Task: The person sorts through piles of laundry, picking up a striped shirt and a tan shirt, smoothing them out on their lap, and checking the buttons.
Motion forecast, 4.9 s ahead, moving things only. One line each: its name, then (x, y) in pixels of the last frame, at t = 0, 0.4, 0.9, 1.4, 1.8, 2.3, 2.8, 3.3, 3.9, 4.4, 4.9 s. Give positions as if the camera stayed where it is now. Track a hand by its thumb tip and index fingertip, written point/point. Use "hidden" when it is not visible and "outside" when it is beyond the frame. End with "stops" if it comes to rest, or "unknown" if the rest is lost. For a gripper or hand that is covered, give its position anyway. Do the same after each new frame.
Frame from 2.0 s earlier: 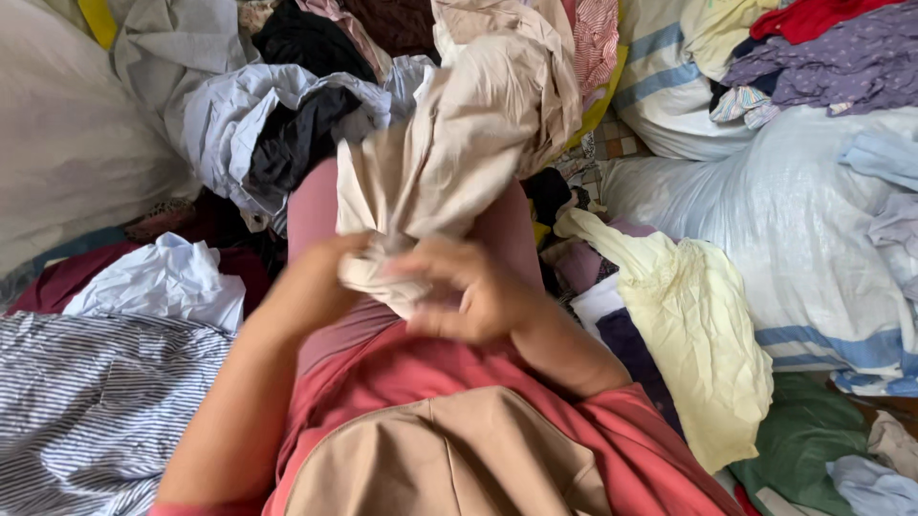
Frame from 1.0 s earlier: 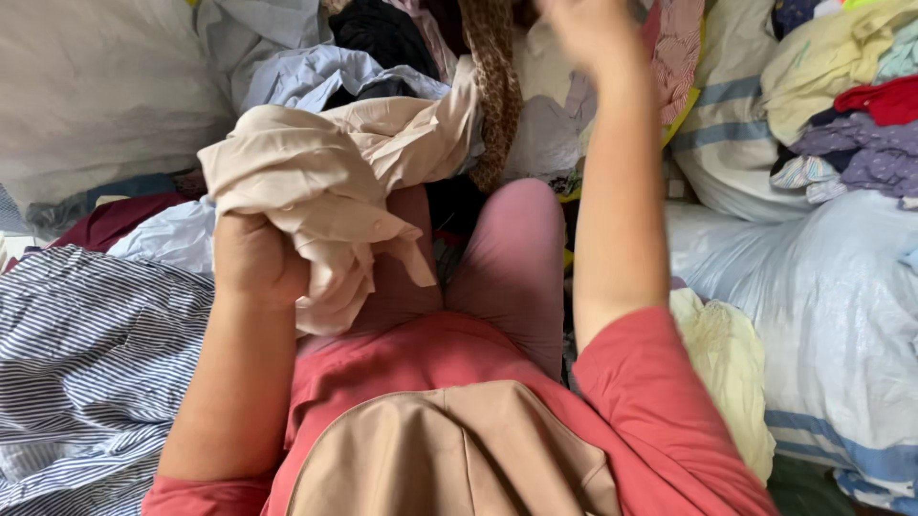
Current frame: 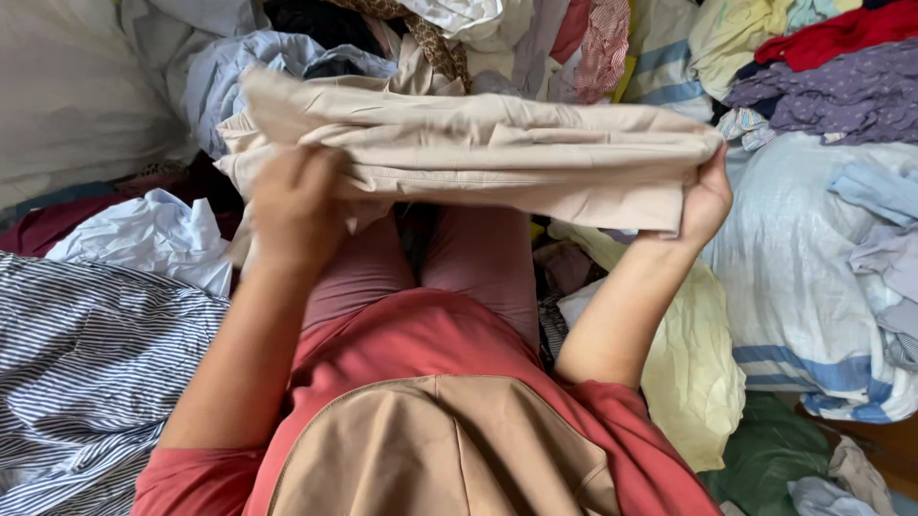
beige button-up shirt: (466, 151) (404, 192) (390, 189) (385, 152) (365, 142) (342, 124) (347, 147) (336, 138) (330, 163) stops
left hand: (359, 176)/(344, 162) (341, 319)/(340, 294) (372, 312)/(355, 306) (268, 317)/(269, 306) (291, 238)/(277, 249) outside outside/(4, 35) (101, 122)/(105, 133) (305, 230)/(299, 225) (307, 204)/(296, 199) (304, 210)/(320, 219)
right hand: (726, 142)/(700, 123) (538, 269)/(562, 227) (432, 190)/(429, 103) (559, 91)/(601, 51) (438, 240)/(432, 193) (663, 56)/(647, 77) (705, 133)/(701, 119) (527, 103)/(531, 108) (342, 237)/(336, 226) (325, 232)/(328, 226) (323, 232)/(320, 220)

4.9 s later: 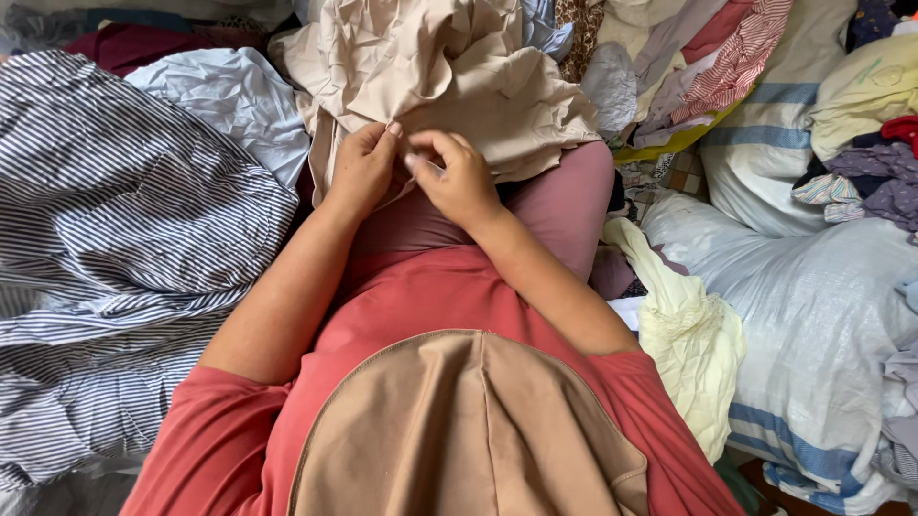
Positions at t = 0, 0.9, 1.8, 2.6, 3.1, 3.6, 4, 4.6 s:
beige button-up shirt: (438, 79) (427, 90) (425, 98) (428, 105) (431, 101) (429, 96) stops
left hand: (390, 127)/(401, 143) (403, 192)/(397, 185) (417, 197)/(409, 184) (428, 194)/(420, 183) (426, 191)/(423, 194) (428, 185)/(420, 185) (413, 228)/(413, 216) (409, 73)/(397, 73)
right hand: (409, 159)/(410, 145) (416, 187)/(420, 180) (422, 189)/(420, 187) (431, 184)/(426, 187) (431, 175)/(428, 182) (431, 171)/(425, 185) (431, 228)/(433, 230) (476, 121)/(477, 116)

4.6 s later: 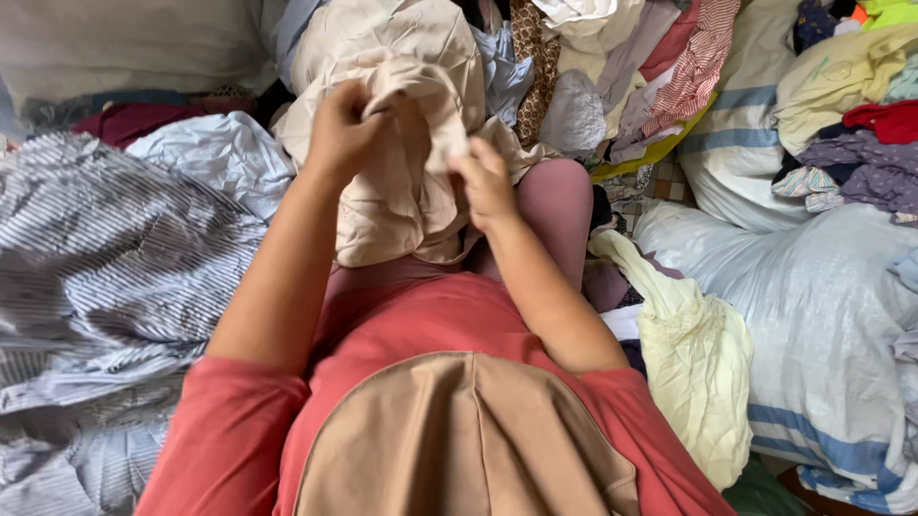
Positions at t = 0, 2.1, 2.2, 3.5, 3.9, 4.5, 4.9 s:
beige button-up shirt: (402, 136) (523, 40) (512, 63) (471, 148) (469, 148) (480, 152) (477, 153)
right hand: (450, 155)/(451, 150) outside outside (505, 210)/(505, 203) (496, 217)/(498, 219) (491, 202)/(493, 203) (494, 196)/(495, 200)

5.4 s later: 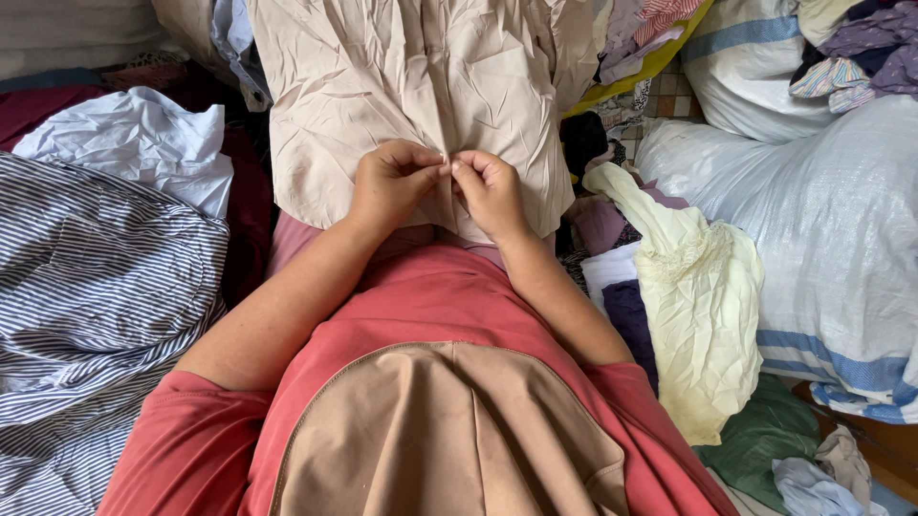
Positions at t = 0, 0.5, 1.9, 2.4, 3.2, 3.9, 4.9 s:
beige button-up shirt: (420, 97) (424, 96) (414, 130) (420, 127) (424, 105) (430, 111) (423, 115)
left hand: (440, 166)/(436, 154) (449, 170)/(443, 164) (386, 219)/(312, 122) (370, 183)/(350, 126) (449, 151)/(446, 146) (450, 147)/(448, 148) (455, 174)/(449, 159)
right hand: (452, 161)/(444, 169) (461, 155)/(449, 168) (491, 123)/(512, 86) (564, 165)/(577, 143) (471, 155)/(472, 161) (457, 148)/(455, 153) (456, 149)/(450, 158)

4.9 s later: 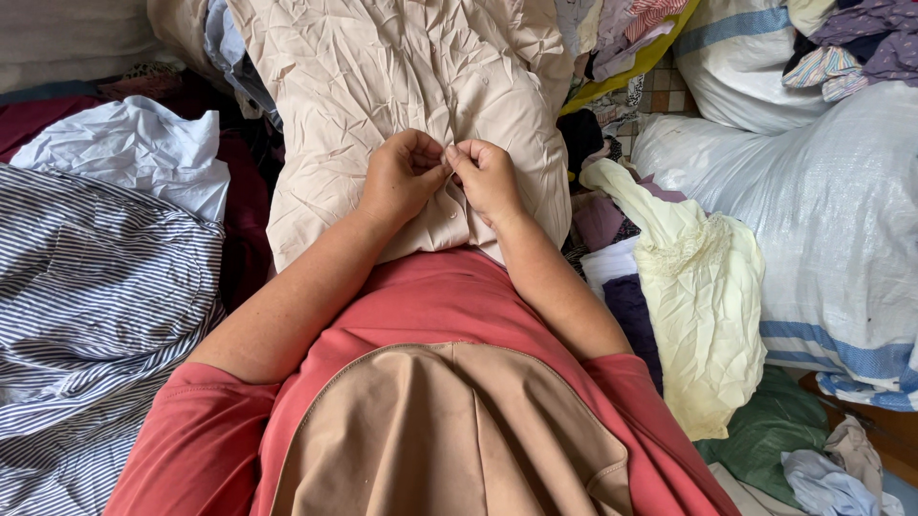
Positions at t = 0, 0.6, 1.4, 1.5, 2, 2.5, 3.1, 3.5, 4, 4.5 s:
beige button-up shirt: (416, 115) (417, 112) (422, 94) (421, 89) (421, 92) (428, 94) (425, 94) (424, 90) (424, 91) (428, 113)
left hand: (449, 171)/(443, 157) (451, 161)/(443, 150) (426, 120)/(418, 106) (417, 113)/(412, 106) (412, 108)/(407, 97) (432, 109)/(425, 103) (429, 96)/(431, 91) (432, 110)/(431, 101) (448, 112)/(436, 98) (332, 134)/(292, 93)
right hand: (450, 147)/(444, 157) (455, 144)/(446, 157) (447, 111)/(444, 114) (446, 112)/(447, 122) (444, 114)/(446, 124) (437, 97)/(439, 94) (439, 91)/(442, 95) (436, 94)/(437, 105) (448, 89)/(437, 100) (556, 117)/(573, 116)

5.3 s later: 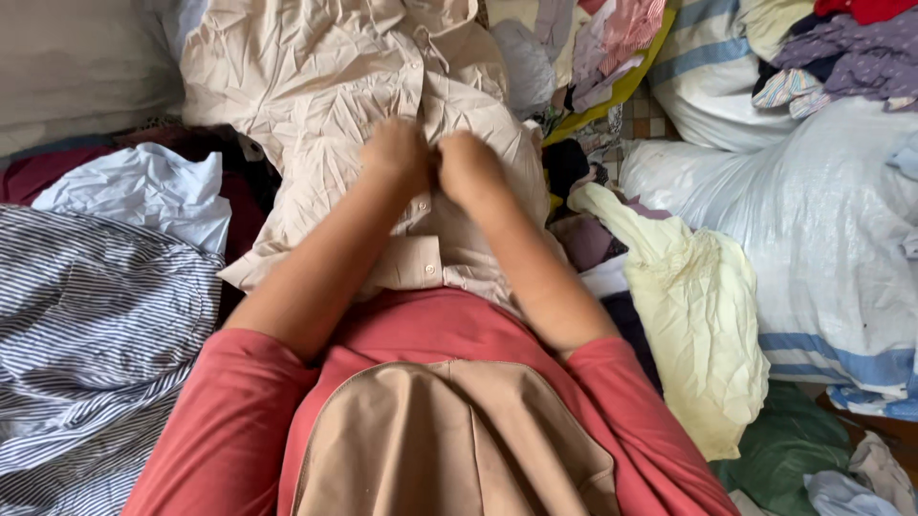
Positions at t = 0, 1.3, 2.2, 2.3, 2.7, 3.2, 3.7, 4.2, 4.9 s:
left hand: (421, 149)/(415, 151) (412, 151)/(416, 149) (432, 156)/(422, 153) (427, 150)/(417, 151) (409, 134)/(409, 129) (400, 126)/(401, 126) (411, 110)/(414, 110) (409, 111)/(415, 101) (413, 122)/(414, 117)
right hand: (440, 163)/(439, 167) (424, 148)/(423, 154) (425, 140)/(414, 146) (427, 137)/(415, 146) (436, 176)/(430, 182) (432, 109)/(433, 125) (418, 109)/(421, 107) (419, 103)/(416, 106) (423, 102)/(417, 112)

